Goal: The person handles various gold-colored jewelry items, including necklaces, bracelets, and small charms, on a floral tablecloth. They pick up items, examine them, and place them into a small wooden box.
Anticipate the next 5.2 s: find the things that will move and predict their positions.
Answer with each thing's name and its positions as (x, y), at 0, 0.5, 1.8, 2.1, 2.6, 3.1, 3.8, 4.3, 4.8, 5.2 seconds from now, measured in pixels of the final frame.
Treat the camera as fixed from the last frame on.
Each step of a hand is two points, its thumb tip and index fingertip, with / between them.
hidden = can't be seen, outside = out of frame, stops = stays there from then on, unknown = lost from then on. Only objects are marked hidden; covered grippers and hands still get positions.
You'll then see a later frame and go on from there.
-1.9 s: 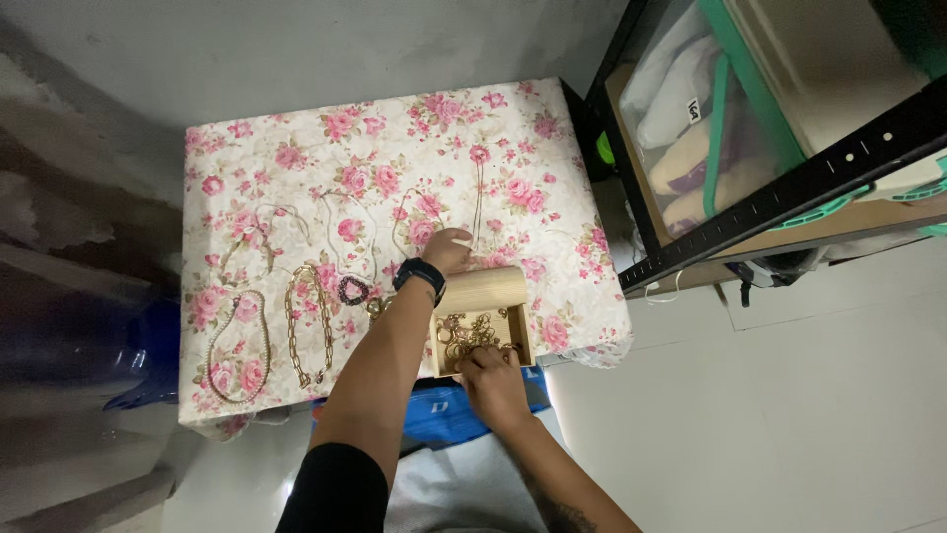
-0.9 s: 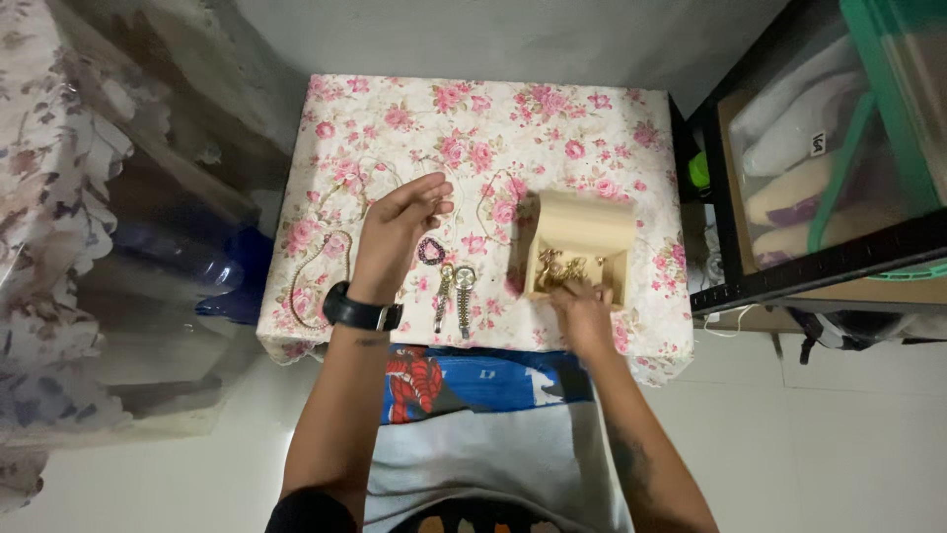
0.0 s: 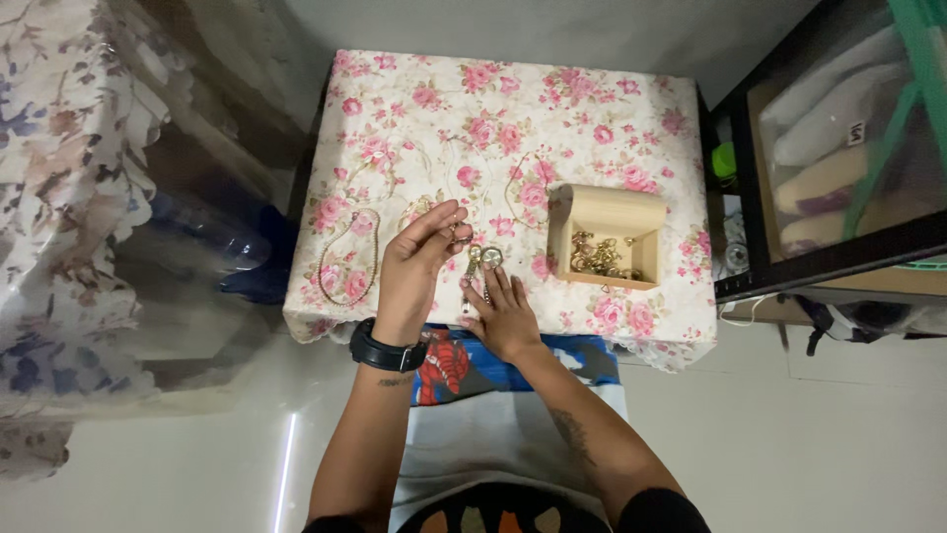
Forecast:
thin gold necklace with cross pendant: (453, 237) hidden (521, 285) (522, 226) (519, 255) (514, 266) (511, 269) (513, 271) (518, 282) (528, 290)
slim gold and silver wristwatch: (471, 266) (449, 274) (452, 266) stops
large round-faced metal wristwatch: (491, 266) (466, 265) stops
left hand: (444, 231)/(452, 206) (432, 237)/(440, 212) (510, 283)/(517, 254) (507, 233)/(506, 198) (515, 284)/(504, 253) (508, 297)/(501, 269) (509, 290)/(501, 268) (506, 288)/(506, 269) (502, 278)/(511, 270) (491, 270)/(499, 257)
right hand: (463, 323)/(464, 283) (432, 324)/(441, 279) (522, 289)/(516, 284) (539, 219)/(533, 215) (537, 266)/(533, 266) (524, 291)/(524, 278) (515, 290)/(516, 283) (513, 298)/(519, 293) (525, 300)/(522, 287) (552, 294)/(558, 285)

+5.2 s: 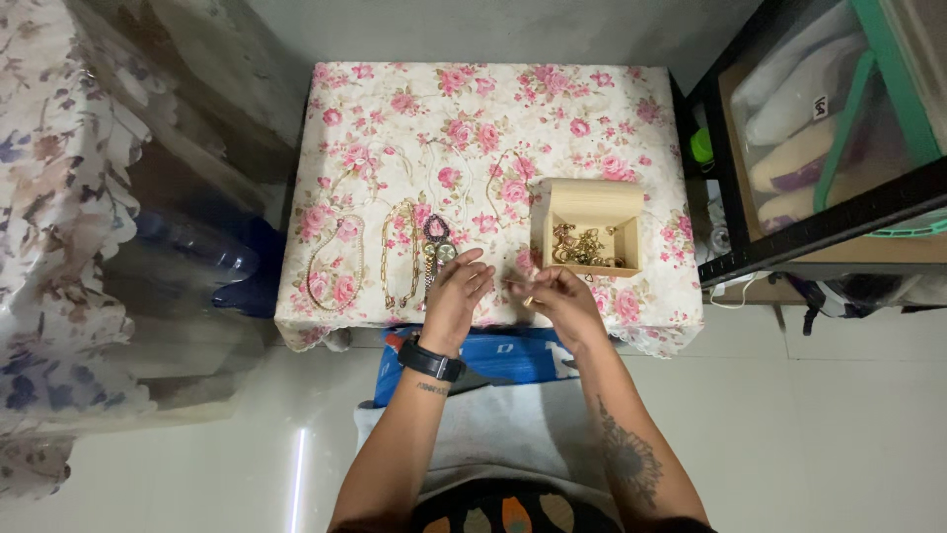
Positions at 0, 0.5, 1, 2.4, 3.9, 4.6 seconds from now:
small wooden jewelry box: (592, 227) (592, 227) (592, 227) (592, 227) (592, 231) (572, 288)
thin gold necklace with cross pendant: (509, 284) (508, 226) (492, 264) (484, 271) (484, 258) (484, 258)
left hand: (471, 267)/(479, 255) (471, 199)/(481, 187) (486, 246)/(482, 251) (487, 309)/(487, 290) (471, 281)/(470, 273) (524, 313)/(511, 290)
right hand: (534, 288)/(539, 279) (536, 218)/(529, 202) (498, 281)/(499, 261) (502, 295)/(500, 269) (591, 278)/(590, 269) (567, 338)/(570, 329)

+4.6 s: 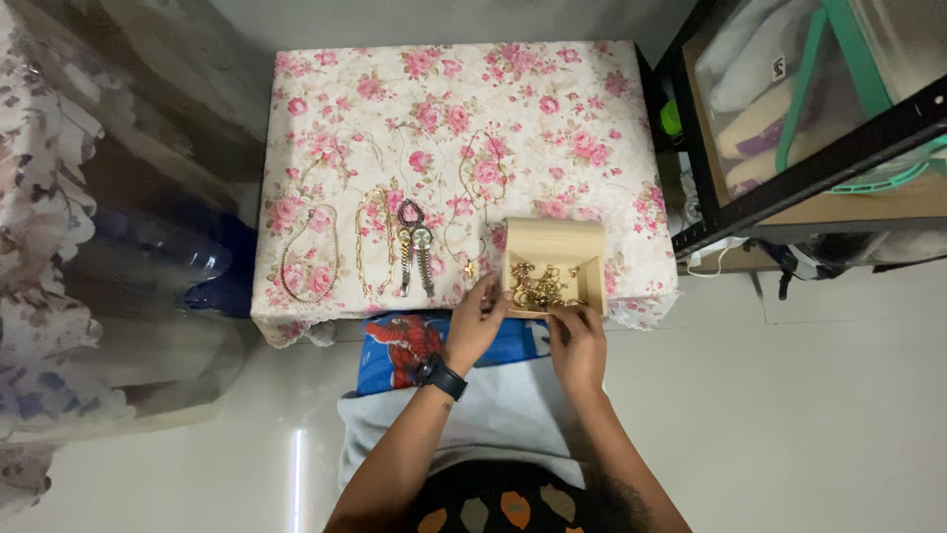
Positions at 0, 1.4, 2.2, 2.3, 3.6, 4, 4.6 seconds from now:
small wooden jewelry box: (553, 268) (581, 239) (581, 238) (584, 240) (603, 250) stops
fine gold chain: hidden hidden hidden hidden (660, 214) (669, 242) (634, 259)
left hand: (507, 296)/(493, 275) (538, 291)/(530, 265) (527, 293)/(521, 271) (528, 293)/(522, 272) (626, 243)/(634, 226) (627, 220)/(636, 207) (616, 230)/(627, 229)
right hand: (551, 318)/(553, 309) (585, 287)/(584, 273) (570, 263)/(574, 259) (568, 264)/(572, 259) (766, 181)/(769, 179) (779, 197)/(783, 194) (673, 244)/(678, 228)

